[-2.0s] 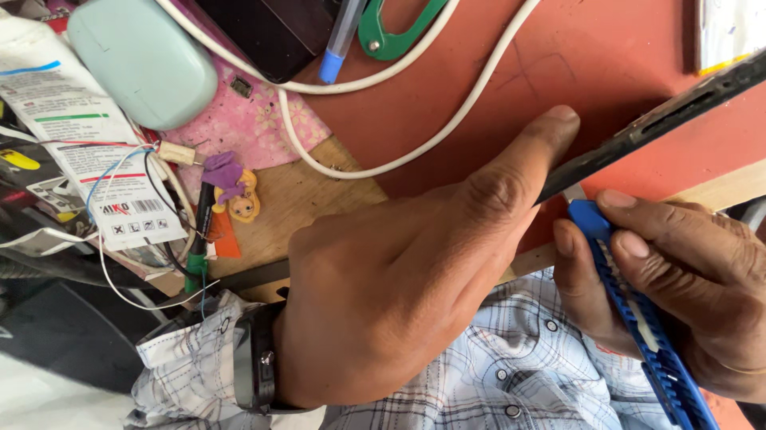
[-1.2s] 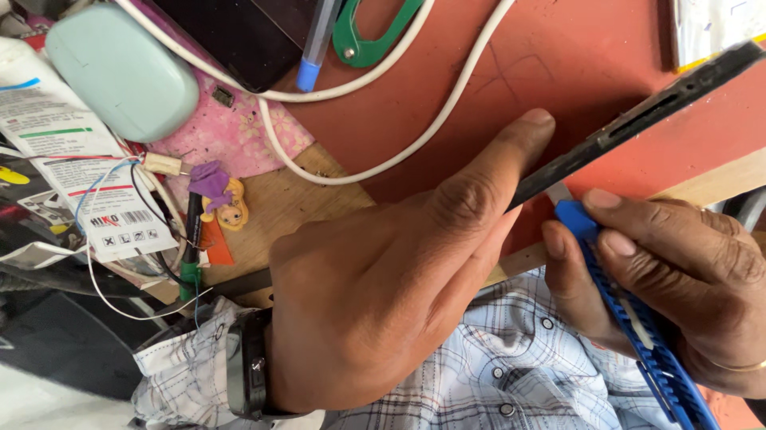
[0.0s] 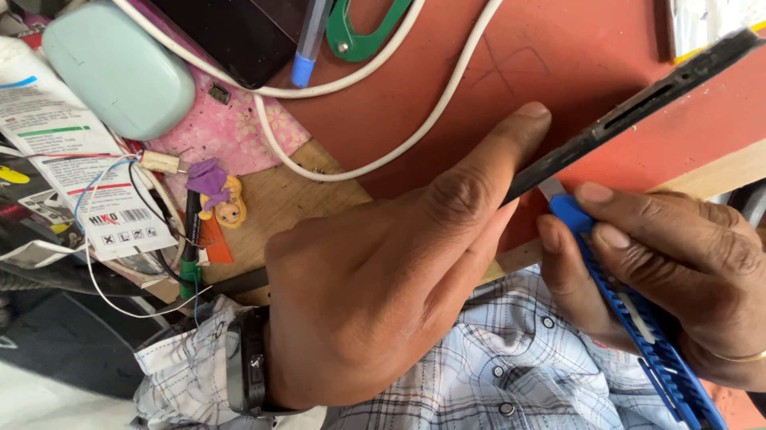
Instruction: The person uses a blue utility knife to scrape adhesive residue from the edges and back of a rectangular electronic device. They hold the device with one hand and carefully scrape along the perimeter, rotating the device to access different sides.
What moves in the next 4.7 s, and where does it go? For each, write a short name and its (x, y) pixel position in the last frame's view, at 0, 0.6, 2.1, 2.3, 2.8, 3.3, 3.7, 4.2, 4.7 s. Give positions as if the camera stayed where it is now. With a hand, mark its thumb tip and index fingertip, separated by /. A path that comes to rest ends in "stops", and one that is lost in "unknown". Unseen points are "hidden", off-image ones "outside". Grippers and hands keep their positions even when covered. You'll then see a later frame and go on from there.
blue utility knife: (632, 317) (628, 315) (627, 320) (628, 317) (625, 320) (626, 321) (620, 320) (611, 319) (610, 319)
right hand: (566, 223)/(594, 202) (558, 229)/(599, 202) (556, 234)/(580, 221) (578, 225)/(594, 196) (559, 247)/(587, 232) (572, 241)/(580, 199) (564, 228)/(581, 202) (550, 256)/(572, 241) (553, 257)/(573, 239)

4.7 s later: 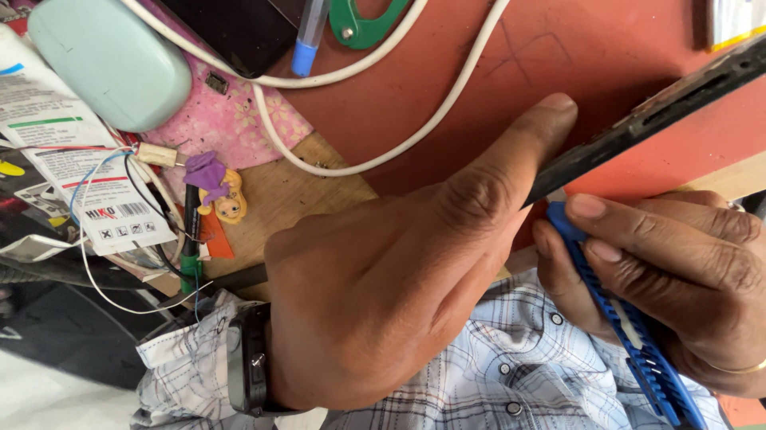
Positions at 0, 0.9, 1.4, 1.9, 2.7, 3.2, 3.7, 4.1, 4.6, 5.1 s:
black phone frame: (640, 125) (636, 125) (644, 121) (640, 121) (640, 118) (634, 119) (631, 115) (632, 114) (622, 117) (620, 117)
blue utility knife: (622, 320) (607, 322) (616, 326) (612, 325) (613, 325) (613, 318) (606, 313) (616, 318) (608, 315) (607, 319)
left hand: (498, 209)/(518, 126) (499, 203)/(517, 130) (489, 206)/(517, 129) (505, 209)/(527, 122) (497, 208)/(520, 131) (512, 203)/(530, 118) (505, 203)/(522, 120) (509, 194)/(531, 111) (511, 202)/(525, 111) (514, 202)/(525, 109)
right hand: (564, 255)/(585, 237) (564, 282)/(566, 262) (565, 290)/(567, 270) (560, 304)/(551, 260) (556, 298)/(551, 266) (585, 312)/(565, 261) (554, 300)/(553, 252) (577, 305)/(562, 258) (555, 304)/(551, 252) (556, 292)/(553, 257)

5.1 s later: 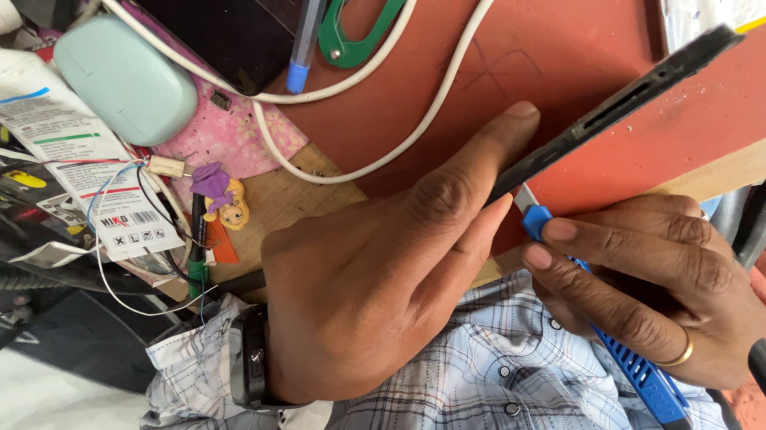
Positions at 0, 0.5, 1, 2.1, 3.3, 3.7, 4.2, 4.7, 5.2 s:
blue utility knife: (601, 320) (602, 321) (601, 321) (605, 323) (602, 324) (603, 322) (626, 321) stops
left hand: (500, 206)/(503, 118) (501, 206)/(503, 119) (500, 204)/(495, 127) (491, 208)/(488, 133) (491, 206)/(488, 131) (492, 204)/(491, 128) (488, 200)/(494, 128) (496, 195)/(500, 121) (488, 198)/(493, 130)
right hand: (552, 294)/(545, 260) (545, 299)/(542, 259) (538, 281)/(544, 262) (530, 274)/(539, 260) (538, 272)/(541, 258) (538, 280)/(546, 261) (545, 266)/(570, 238) (549, 271)/(568, 250) (557, 255)/(576, 236)

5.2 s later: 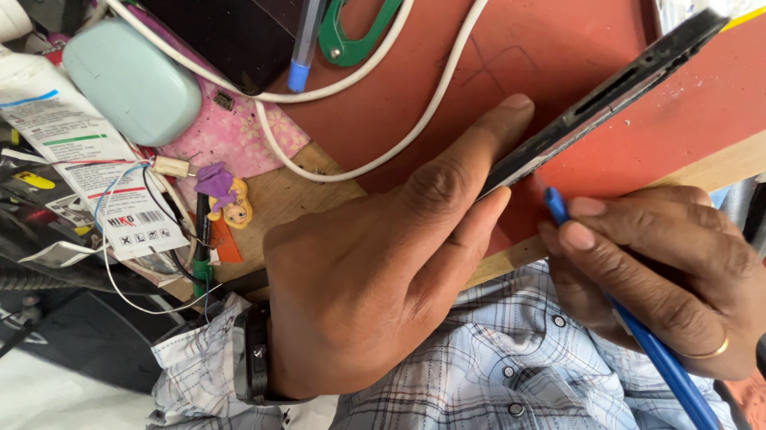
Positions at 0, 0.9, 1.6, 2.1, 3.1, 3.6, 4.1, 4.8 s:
black phone frame: (580, 119) (584, 114) (523, 146) (392, 106) (584, 186) (534, 162) (642, 205) outside
blue utility knife: (630, 317) (643, 303) (676, 292) (712, 269) outside (722, 323) outside hidden
left hand: (488, 195)/(491, 126) (492, 198)/(495, 121) (496, 181)/(491, 98) (379, 120)/(392, 65) (543, 119)/(546, 75) (525, 114)/(529, 77) (529, 157)/(555, 110) (551, 413)/(592, 240)
right hand: (560, 253)/(578, 233) (575, 243)/(586, 219) (611, 229)/(659, 210) (683, 191)/(699, 163) outside (743, 303)/(749, 284) outside unknown

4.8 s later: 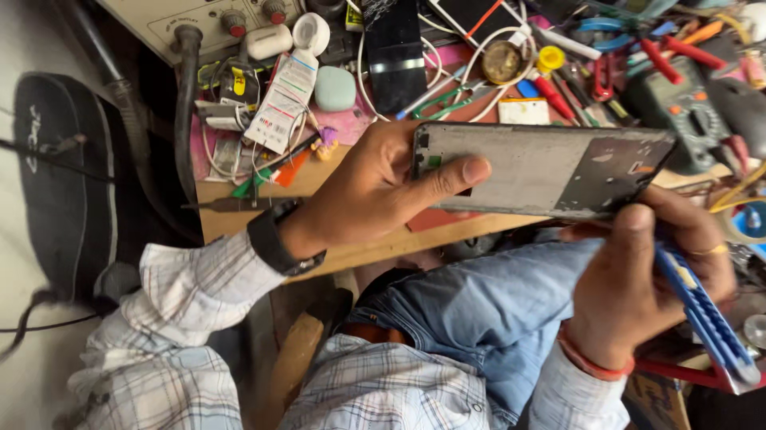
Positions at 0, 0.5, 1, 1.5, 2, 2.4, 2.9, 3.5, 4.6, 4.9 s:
black phone frame: (539, 171) (471, 192) (456, 202) (469, 211) (473, 210) (474, 213) (476, 211) stops
blue utility knife: (704, 313) (624, 322) (522, 303) (523, 296) (524, 293) (523, 287) (523, 289) (522, 287) (522, 290) (546, 285)
left hand: (470, 186)/(485, 159) (437, 206)/(441, 201) (435, 218)/(441, 188) (429, 227)/(439, 194) (428, 226)/(445, 188) (424, 231)/(447, 190) (428, 230)/(453, 188) (432, 226)/(452, 190) stops
right hand: (647, 227)/(646, 217) (630, 297)/(628, 297) (498, 267)/(524, 269) (503, 257)/(523, 256) (502, 258)/(522, 254) (497, 251)/(516, 244) (492, 253)/(511, 248) (498, 244)/(518, 247) (499, 246)/(518, 246) (514, 246)/(531, 241)

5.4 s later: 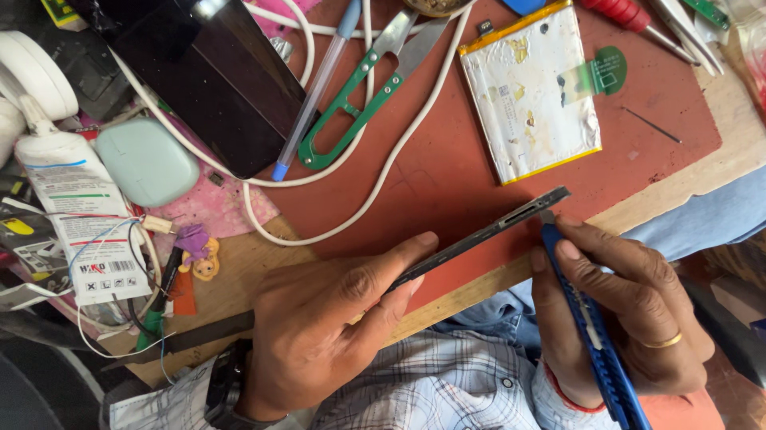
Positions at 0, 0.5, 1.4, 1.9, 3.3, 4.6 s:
black phone frame: (469, 242) (467, 238) (455, 281) (530, 361) outside (402, 235)
blue utility knife: (591, 325) (553, 339) (688, 348) (673, 408) outside (615, 359)
left hand: (411, 283)/(419, 231) (413, 279)/(420, 230) (421, 313)/(423, 259) (491, 408)/(498, 334) outside (432, 228)/(412, 192)
right hand: (539, 248)/(567, 251) (510, 265)/(537, 262) (669, 284)/(677, 294) (662, 366)/(660, 339) outside (584, 313)/(590, 287)

